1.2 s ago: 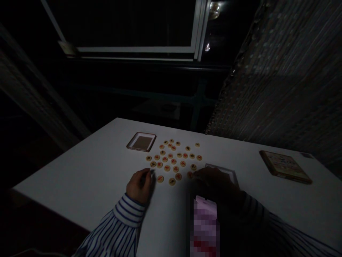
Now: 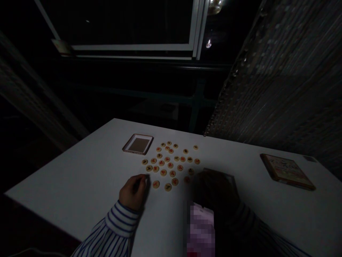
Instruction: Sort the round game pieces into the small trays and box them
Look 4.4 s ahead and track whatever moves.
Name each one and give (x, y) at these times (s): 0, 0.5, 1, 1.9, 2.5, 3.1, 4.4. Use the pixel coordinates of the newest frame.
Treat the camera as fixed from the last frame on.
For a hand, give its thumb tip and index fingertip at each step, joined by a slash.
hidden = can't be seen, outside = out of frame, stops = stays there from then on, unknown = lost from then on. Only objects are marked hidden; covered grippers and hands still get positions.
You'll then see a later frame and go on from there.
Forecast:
left hand: (145, 179)/(145, 176) (146, 180)/(146, 177) (146, 180)/(146, 177) (147, 180)/(147, 178) (147, 180)/(147, 178) (175, 159)/(175, 155) (197, 144)/(197, 143)
right hand: (204, 183)/(199, 177) (205, 181)/(201, 176) (205, 182)/(200, 177) (204, 183)/(200, 178) (204, 183)/(200, 179) (212, 157)/(208, 157) (201, 148)/(200, 145)

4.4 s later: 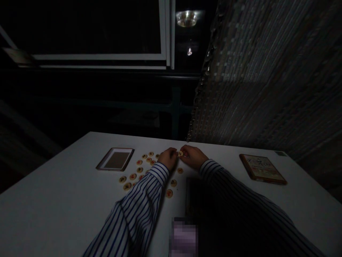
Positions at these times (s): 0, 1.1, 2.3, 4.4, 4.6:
round wooden game piece: (180, 153) (185, 181) hidden hidden hidden
left hand: (178, 153)/(178, 151) (185, 182)/(184, 176) (183, 202)/(187, 196) (180, 209)/(184, 203) (181, 209)/(184, 203)
right hand: (181, 156)/(181, 153) (189, 183)/(185, 176) unknown

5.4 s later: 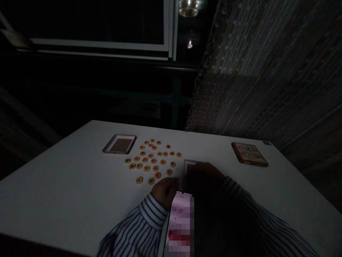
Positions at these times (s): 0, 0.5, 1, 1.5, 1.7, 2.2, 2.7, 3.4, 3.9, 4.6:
round wooden game piece: (151, 181) (152, 180) (161, 177) (183, 175) (187, 172) hidden hidden hidden hidden hidden
left hand: (176, 184)/(180, 180) (152, 185)/(150, 177) (161, 181)/(160, 174) (184, 176)/(184, 174) (188, 173)/(187, 171) (184, 175)/(185, 174) (182, 177)/(183, 173) (176, 177)/(179, 172) (131, 176)/(132, 174) (124, 161)/(125, 158)
right hand: (190, 177)/(193, 176) (166, 178)/(166, 175) (167, 176)/(164, 177) (187, 175)/(185, 174) (191, 175)/(188, 170) (195, 179)/(196, 178) (194, 180)/(194, 180) (200, 168)/(195, 164) (171, 163)/(169, 163) (164, 148)/(163, 148)

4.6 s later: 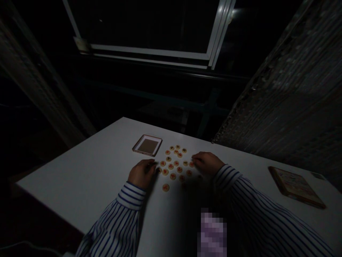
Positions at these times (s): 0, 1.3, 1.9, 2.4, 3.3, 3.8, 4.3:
round wooden game piece: (185, 163) (189, 166) (217, 185) hidden hidden hidden hidden
left hand: (155, 165)/(155, 161) (188, 166)/(189, 166) (223, 188)/(224, 185) (219, 190)/(219, 187) (214, 193)/(213, 188) (214, 192)/(213, 188) (198, 193)/(199, 189)
right hand: (195, 160)/(191, 159) (190, 170)/(191, 165) (223, 189)/(219, 182) (237, 199)/(234, 197) (237, 207)/(234, 205) (238, 207)/(236, 204) unknown

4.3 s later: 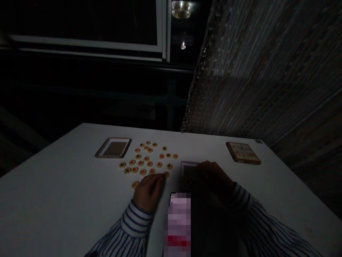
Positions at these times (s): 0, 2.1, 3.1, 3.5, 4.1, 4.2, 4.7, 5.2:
round wooden game piece: (128, 171) (128, 171) (128, 171) (125, 170) (149, 174) (155, 173) (177, 172) hidden
left hand: (162, 180)/(164, 176) (145, 189)/(149, 183) (117, 176)/(121, 171) (116, 176)/(119, 170) (145, 176)/(147, 173) (151, 177)/(153, 173) (176, 174)/(175, 173) (183, 174)/(182, 173)

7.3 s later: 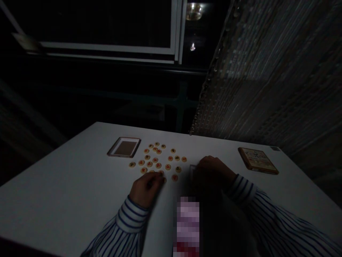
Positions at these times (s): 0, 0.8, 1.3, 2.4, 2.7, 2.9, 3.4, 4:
round wooden game piece: (147, 157) (147, 154) (148, 153) (193, 171) hidden hidden hidden hidden
left hand: (162, 178)/(162, 175) (143, 155)/(146, 153) (143, 151)/(144, 149) (192, 171)/(192, 169) (199, 174)/(198, 172) (192, 174)/(192, 173) (188, 175)/(188, 173) (189, 175)/(189, 174)
right hand: (201, 170)/(198, 169) (147, 158)/(150, 156) (148, 154)/(148, 152) (195, 178)/(191, 170) (211, 179)/(207, 172) (219, 179)/(215, 174) (217, 181)/(213, 178) (218, 182)/(213, 179)

